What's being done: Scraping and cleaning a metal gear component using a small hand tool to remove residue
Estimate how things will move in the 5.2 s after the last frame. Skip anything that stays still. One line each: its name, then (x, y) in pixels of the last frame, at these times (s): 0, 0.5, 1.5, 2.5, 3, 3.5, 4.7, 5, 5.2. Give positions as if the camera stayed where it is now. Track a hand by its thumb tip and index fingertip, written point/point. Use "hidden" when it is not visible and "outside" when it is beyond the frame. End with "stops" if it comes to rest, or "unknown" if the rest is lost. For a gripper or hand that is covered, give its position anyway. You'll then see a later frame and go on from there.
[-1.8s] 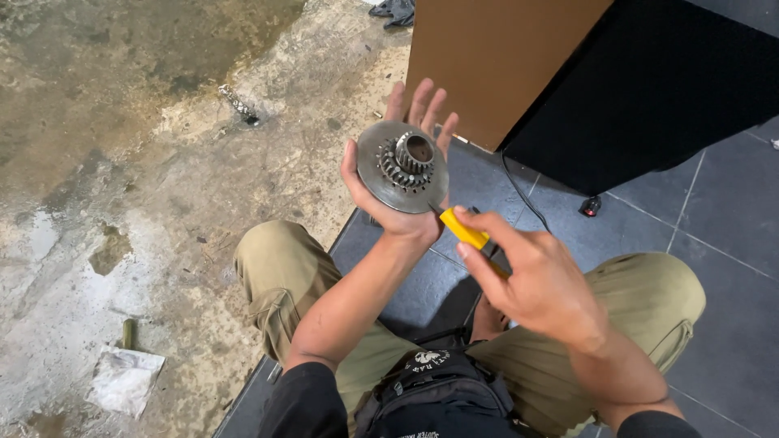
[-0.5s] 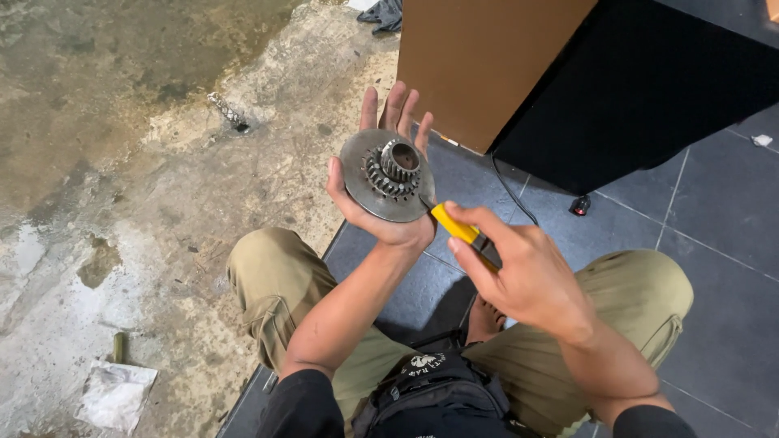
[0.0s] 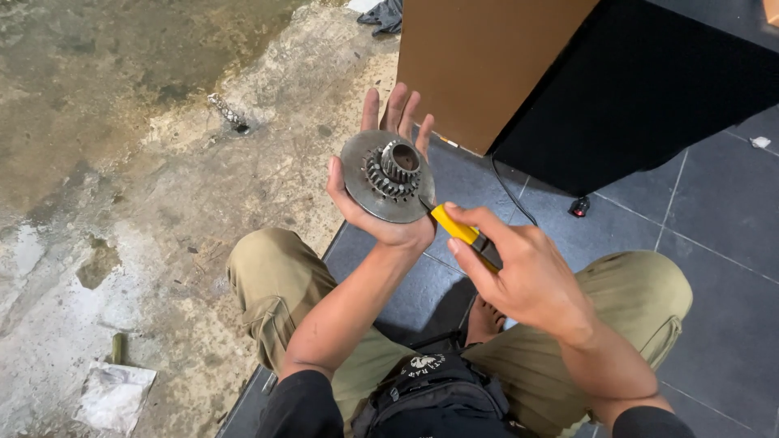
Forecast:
left hand: (334, 160)/(374, 91) (333, 159)/(373, 92) (334, 157)/(376, 94) (333, 159)/(379, 94) (331, 159)/(378, 93) (336, 156)/(382, 95) (338, 152)/(390, 97) stops

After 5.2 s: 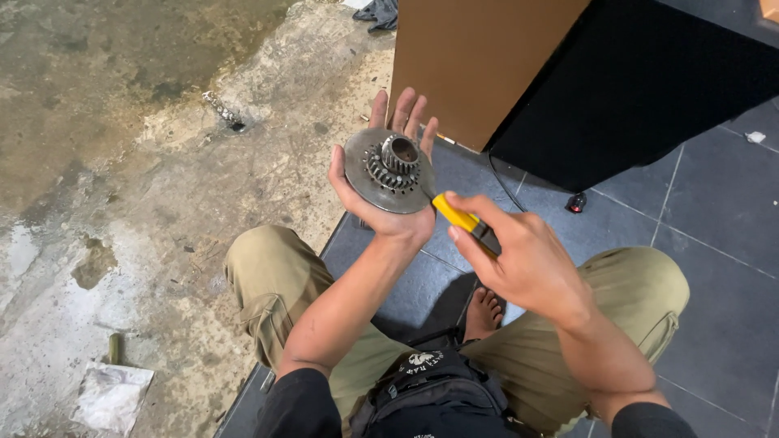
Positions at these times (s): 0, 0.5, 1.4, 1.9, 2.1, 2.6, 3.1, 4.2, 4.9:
metal gear with round disc: (389, 170) (389, 170) (391, 170) (393, 171) (394, 172) (392, 172) (393, 173) (386, 177) (379, 193)
yellow and black utility knife: (467, 223) (471, 221) (468, 242) (469, 240) (473, 229) (474, 226) (476, 226) (468, 249) (471, 254)
left hand: (337, 148)/(385, 95) (335, 146)/(388, 94) (339, 147)/(390, 93) (341, 147)/(394, 93) (338, 147)/(394, 93) (340, 144)/(395, 95) (338, 145)/(396, 96) (331, 159)/(377, 96) (341, 203)/(338, 108)
right hand: (458, 234)/(451, 199) (460, 235)/(453, 198) (458, 257)/(451, 222) (457, 255)/(451, 216) (463, 244)/(455, 204) (463, 238)/(455, 201) (465, 239)/(456, 201) (460, 265)/(451, 225) (462, 272)/(452, 231)

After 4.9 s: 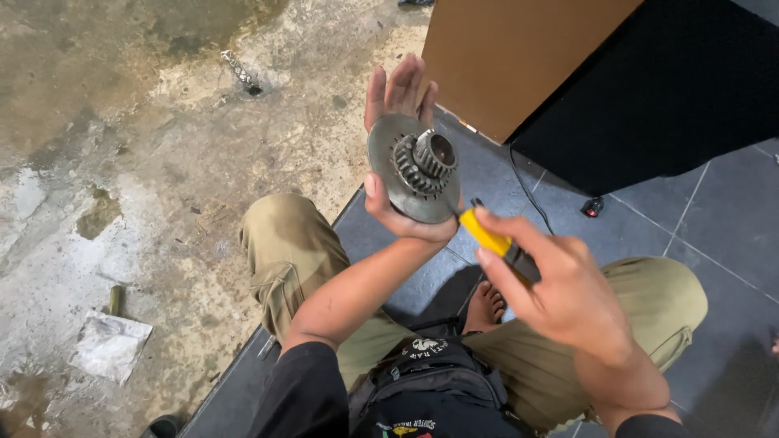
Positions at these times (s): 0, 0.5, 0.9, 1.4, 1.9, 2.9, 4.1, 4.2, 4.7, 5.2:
metal gear with round disc: (414, 168) (412, 172) (415, 181) (412, 181) (416, 176) (426, 169) (434, 160) (435, 162) (431, 189) (428, 176)
yellow and black utility knife: (498, 243) (496, 252) (501, 229) (500, 231) (508, 226) (512, 237) (525, 242) (530, 252) (533, 268) (534, 257)
left hand: (375, 174)/(380, 71) (376, 186)/(370, 84) (379, 205)/(369, 95) (371, 202)/(364, 92) (360, 168)/(400, 73) (370, 128)/(439, 92) (379, 107)/(460, 83) (382, 106)/(463, 83) (372, 128)/(465, 105) (363, 105)/(474, 87)
right hand: (486, 260)/(481, 217) (484, 268)/(478, 227) (489, 244)/(486, 207) (485, 245)/(484, 203) (495, 238)/(493, 199) (501, 249)/(499, 212) (510, 249)/(509, 212) (514, 263)/(513, 222) (513, 278)/(517, 235) (514, 272)/(516, 228)

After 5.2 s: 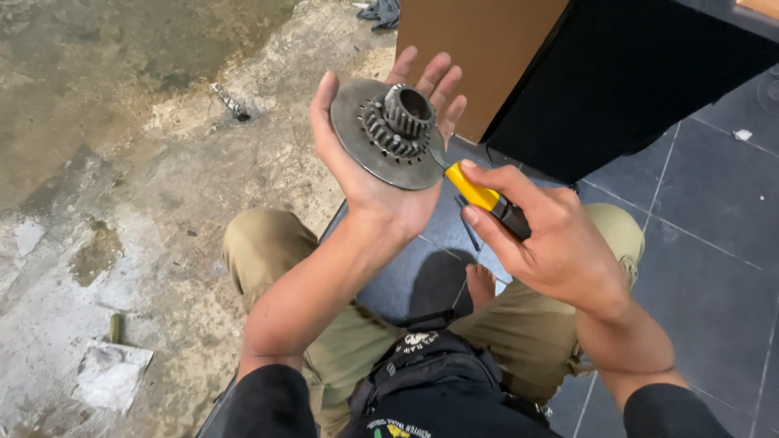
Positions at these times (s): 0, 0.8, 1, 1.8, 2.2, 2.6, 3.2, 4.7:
metal gear with round disc: (387, 133) (364, 56) (367, 43) (381, 42) (380, 44) (383, 41) (363, 59) (361, 73)
yellow and black utility knife: (487, 198) (453, 102) (458, 95) (482, 115) (474, 114) (480, 127) (471, 123) (479, 140)
left hand: (326, 76)/(414, 54) (310, 11)/outside outside outside outside outside (292, 46)/outside (308, 90)/outside
right hand: (473, 214)/(469, 175) (438, 109)/(435, 76) (444, 103)/(441, 73) (466, 124)/(465, 96) (458, 120)/(455, 92) (462, 138)/(459, 111) (457, 131)/(453, 99) (467, 148)/(458, 119)

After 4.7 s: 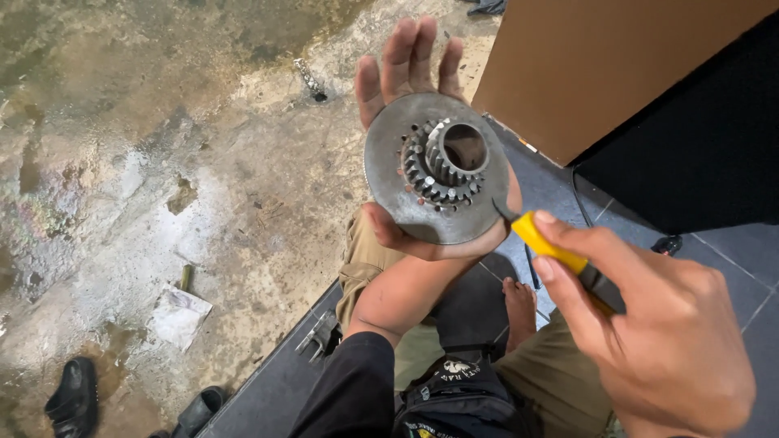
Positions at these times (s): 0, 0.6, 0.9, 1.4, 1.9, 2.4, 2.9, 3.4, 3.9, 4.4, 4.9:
metal gear with round disc: (436, 168) (453, 156) (479, 146) (510, 138) (537, 147) (553, 150) (551, 147) (550, 148) (546, 147) stops
yellow and black utility knife: (568, 259) (571, 261) (554, 236) (567, 228) (574, 218) (590, 219) (585, 224) (582, 223) (577, 217) (581, 233) (591, 240)
left hand: (369, 182)/(383, 54) (396, 150)/(421, 32) (416, 107)/(492, 30) (463, 73)/(557, 43) (500, 79)/(600, 69) (518, 79)/(633, 81) (518, 79)/(627, 79) (510, 81)/(624, 74) (507, 82)/(615, 70) (495, 78)/(610, 67) (502, 77)/(612, 59)
right hand: (551, 262)/(547, 225) (551, 265)/(555, 232) (529, 250)/(537, 211) (544, 244)/(546, 200) (550, 236)/(549, 190) (567, 231)/(566, 188) (562, 236)/(563, 194) (557, 233)/(558, 191) (555, 224)/(556, 186) (554, 241)/(563, 210) (563, 247)/(563, 209)

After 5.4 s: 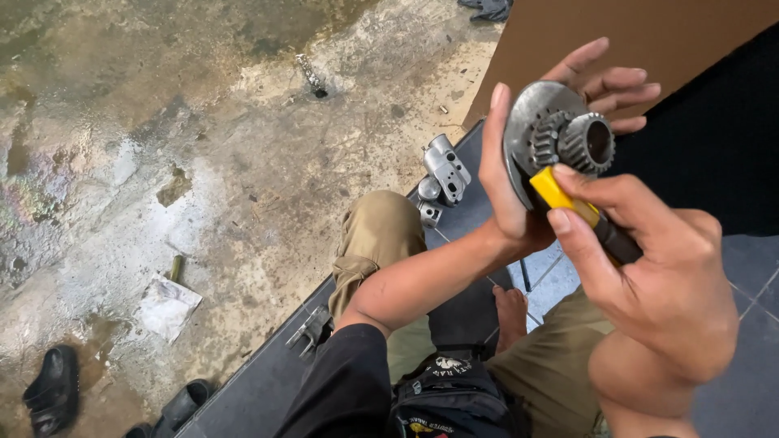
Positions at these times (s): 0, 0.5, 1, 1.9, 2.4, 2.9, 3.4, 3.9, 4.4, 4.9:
metal gear with round disc: (555, 144) (543, 146) (537, 143) (541, 159) (526, 137) (527, 141) (532, 147) (529, 146) (536, 147) (538, 146)
yellow and black utility knife: (583, 212) (576, 226) (643, 172) (599, 160) (559, 202) (569, 217) (562, 209) (563, 214) (572, 215) (581, 219)
left hand: (503, 83)/(611, 46) (480, 102)/(579, 38) (473, 86)/(582, 35) (521, 90)/(564, 120) (499, 73)/(582, 53) (498, 76)/(574, 50) (502, 82)/(579, 59) (495, 81)/(568, 61) (502, 80)/(571, 64) (504, 82)/(572, 64)
right hand: (558, 217)/(570, 176) (550, 233)/(561, 197) (571, 184)/(630, 122) (546, 172)/(589, 118) (542, 214)/(535, 168) (550, 227)/(541, 184) (546, 215)/(541, 173) (542, 214)/(544, 172) (553, 219)/(552, 181) (562, 226)/(561, 185)

